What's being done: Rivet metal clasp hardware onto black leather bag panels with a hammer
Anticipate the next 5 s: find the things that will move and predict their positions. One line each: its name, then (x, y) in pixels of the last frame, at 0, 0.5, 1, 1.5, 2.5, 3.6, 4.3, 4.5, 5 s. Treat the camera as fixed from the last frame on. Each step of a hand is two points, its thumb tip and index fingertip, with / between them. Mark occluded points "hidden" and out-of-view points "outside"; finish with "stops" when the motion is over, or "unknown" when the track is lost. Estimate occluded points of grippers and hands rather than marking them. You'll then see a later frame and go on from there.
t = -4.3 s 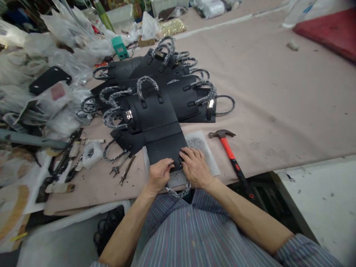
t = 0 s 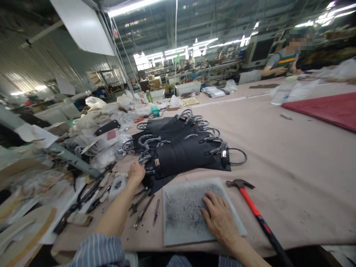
black leather bag panel with wrapped handles and metal clasp: (181, 155) (183, 159) (193, 188) (192, 179) (191, 178) stops
two-pronged metal punch with white tape: (139, 202) (139, 202) (139, 202) (139, 202) (139, 202) (139, 202) (139, 197) (133, 192) (168, 215)
left hand: (143, 166)/(139, 165) (141, 171)/(141, 175) unknown
right hand: (205, 208)/(202, 199) (205, 207)/(202, 198) (208, 182)/(207, 170) (208, 205)/(205, 195) (204, 213)/(202, 206) stops

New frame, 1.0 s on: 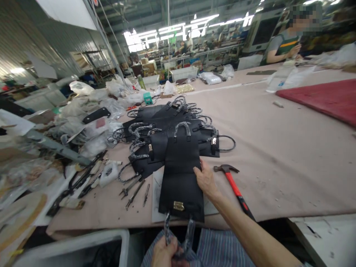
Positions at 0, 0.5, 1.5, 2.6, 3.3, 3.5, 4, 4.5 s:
black leather bag panel with wrapped handles and metal clasp: (182, 173) (181, 165) stops
two-pronged metal punch with white tape: (131, 187) (131, 187) (131, 187) (131, 187) (130, 183) (122, 178) (156, 197) (159, 195)
right hand: (196, 167)/(195, 157) (194, 188)/(192, 179) (190, 194)/(189, 188) stops

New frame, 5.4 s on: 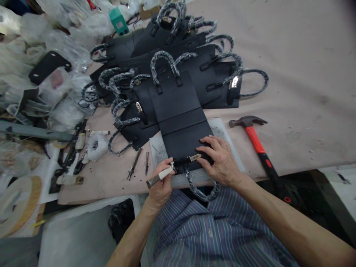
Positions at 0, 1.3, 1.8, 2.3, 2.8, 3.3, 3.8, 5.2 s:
claw hammer with red and black handle: (260, 151) (260, 151) (259, 147) (273, 140) (307, 175) (238, 165) (263, 146) (268, 152)
two-pronged metal punch with white tape: (162, 175) (170, 165) (172, 163) (175, 161) (176, 158) (175, 164) (176, 165) (159, 171)
left hand: (171, 172)/(172, 170) (177, 166)/(177, 165) (177, 168)/(179, 166) (177, 169)/(180, 166) (177, 168)/(180, 165) (178, 168)/(181, 166) (180, 168)/(180, 162) (171, 168)/(170, 163)
right hand: (199, 158)/(197, 150) (200, 158)/(197, 151) (253, 151)/(258, 141) (265, 151)/(263, 162) (267, 227)/(262, 222) (242, 186)/(257, 195) (247, 149)/(244, 143) (210, 156)/(207, 152)

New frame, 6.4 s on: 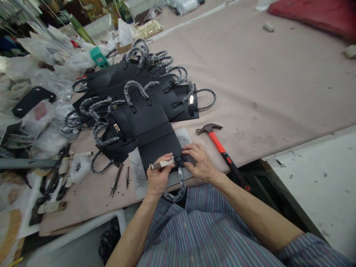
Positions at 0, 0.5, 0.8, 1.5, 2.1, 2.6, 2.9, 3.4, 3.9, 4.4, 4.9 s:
two-pronged metal punch with white tape: (162, 165) (164, 165) (161, 164) (163, 162) (163, 161) (166, 162) (169, 161) (169, 164) (169, 163) (170, 161) (172, 156)
left hand: (173, 163)/(170, 160) (174, 164)/(172, 161) (172, 162)/(170, 159) (173, 162)/(171, 158) (174, 161)/(172, 157) (175, 161)/(174, 158) (176, 161)/(176, 158) (177, 162)/(177, 159) (177, 161)/(177, 159) (177, 159)/(178, 158) (178, 159)/(179, 157)

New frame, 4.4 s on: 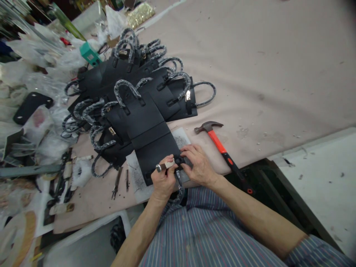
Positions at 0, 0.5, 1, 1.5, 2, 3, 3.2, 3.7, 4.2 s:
claw hammer with red and black handle: (223, 152) (223, 152) (223, 151) (220, 154) (225, 193) (221, 157) stops
two-pronged metal punch with white tape: (166, 165) (168, 160) (169, 161) (169, 159) (170, 158) (172, 162) (167, 162) (127, 162) (125, 178)
left hand: (173, 164)/(174, 162) (174, 163)/(175, 161) (173, 163)/(175, 162) (174, 163)/(176, 160) (175, 163)/(176, 161) (176, 165)/(176, 160) (171, 164)/(174, 163) (138, 158)/(141, 157) (136, 175)/(137, 172)
right hand: (184, 164)/(180, 159) (184, 165)/(180, 158) (219, 151)/(219, 145) (208, 155)/(211, 162) (199, 195)/(212, 195) (190, 158)/(186, 147) (178, 168)/(169, 158) (183, 168)/(172, 158) (183, 170)/(174, 160)

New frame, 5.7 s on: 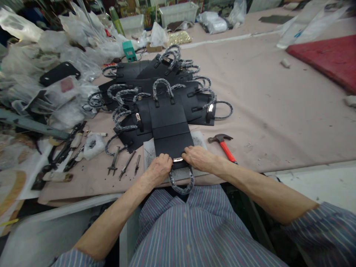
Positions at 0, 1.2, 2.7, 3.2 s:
long dark metal punch: (127, 165) (127, 165) (132, 162) (135, 155)
left hand: (169, 164)/(168, 165) (159, 171)/(168, 168) (134, 169)/(129, 168) (146, 159)/(141, 157)
right hand: (186, 158)/(187, 159) (192, 169)/(193, 170) (199, 173)/(186, 155) (198, 164)/(189, 153)

